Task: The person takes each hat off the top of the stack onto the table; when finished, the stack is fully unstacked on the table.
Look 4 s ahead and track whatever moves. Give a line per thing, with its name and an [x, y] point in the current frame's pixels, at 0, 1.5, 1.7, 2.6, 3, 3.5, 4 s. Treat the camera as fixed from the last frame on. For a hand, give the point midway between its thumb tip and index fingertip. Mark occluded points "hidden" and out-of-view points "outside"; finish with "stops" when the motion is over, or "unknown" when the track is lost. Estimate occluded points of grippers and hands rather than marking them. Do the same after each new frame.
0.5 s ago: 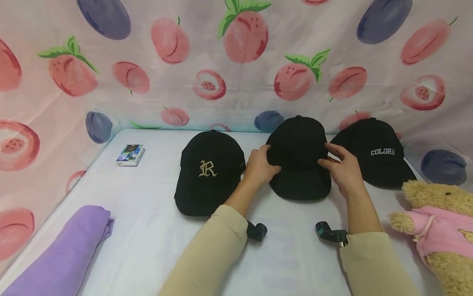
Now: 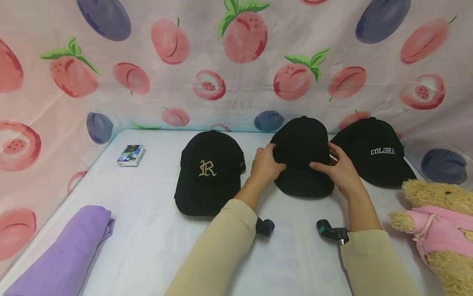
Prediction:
plain black baseball cap: [302, 156] [306, 156] [306, 155] [310, 152] [312, 151] [315, 148] [316, 147]
left hand: [280, 153] [283, 158] [285, 160] [287, 170] [286, 172] [277, 167] [251, 160]

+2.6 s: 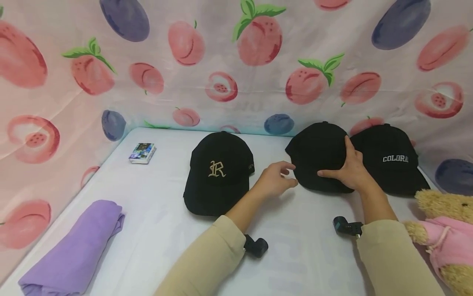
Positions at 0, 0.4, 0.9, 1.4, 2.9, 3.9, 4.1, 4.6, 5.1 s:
left hand: [297, 174] [296, 176] [287, 170] [262, 162] [211, 143] [198, 144] stops

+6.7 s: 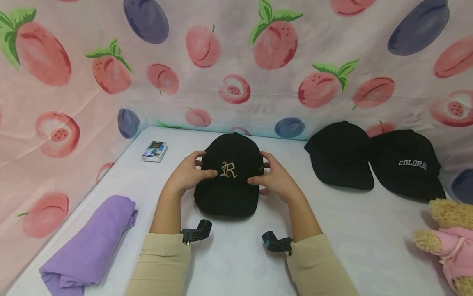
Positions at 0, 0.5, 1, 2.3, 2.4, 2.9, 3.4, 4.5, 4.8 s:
black cap with gold R: [229, 174] [229, 175] [227, 175] [221, 173] [221, 172] [221, 168] [223, 164] [233, 158] [235, 156]
right hand: [255, 165] [255, 164] [251, 164] [246, 161] [246, 161] [246, 157] [249, 153] [260, 146] [263, 144]

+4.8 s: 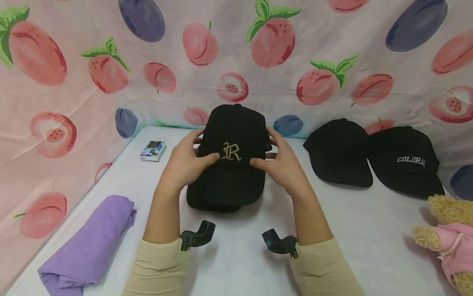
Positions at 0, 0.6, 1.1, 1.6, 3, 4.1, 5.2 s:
black cap with gold R: [233, 155] [240, 153] [247, 153] [251, 155] [265, 158] [281, 170] [285, 171]
left hand: [214, 140] [221, 138] [227, 140] [231, 141] [247, 145] [261, 160] [266, 161]
right hand: [261, 143] [269, 140] [274, 139] [278, 141] [292, 145] [304, 155] [306, 162]

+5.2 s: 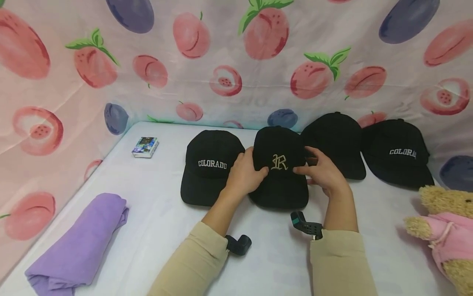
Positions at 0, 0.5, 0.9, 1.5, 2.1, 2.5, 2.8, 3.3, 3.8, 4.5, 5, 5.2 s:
black cap with gold R: [279, 166] [281, 162] [280, 159] [277, 154] [276, 148] [275, 143] [275, 142] stops
left hand: [261, 156] [262, 155] [263, 153] [260, 147] [259, 142] [259, 138] [259, 136] [261, 134] [262, 134] [264, 140] [267, 145] [265, 146]
right hand: [301, 157] [303, 155] [300, 154] [295, 150] [292, 145] [292, 142] [293, 140] [295, 137] [298, 138] [301, 140] [297, 140] [292, 139]

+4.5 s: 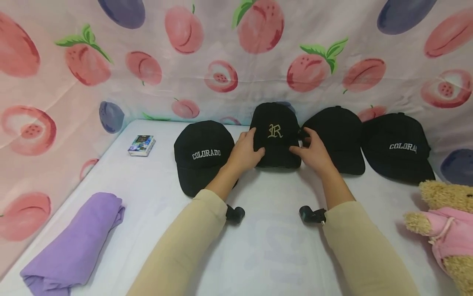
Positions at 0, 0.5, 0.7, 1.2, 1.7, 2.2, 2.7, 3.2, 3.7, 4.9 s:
left hand: [261, 137] [264, 141] [262, 142] [261, 144] [254, 145] [249, 144] [244, 141] [232, 135] [210, 129] [188, 153]
right hand: [299, 136] [294, 136] [289, 135] [284, 136] [275, 135] [266, 135] [255, 135] [244, 134] [237, 137] [228, 151]

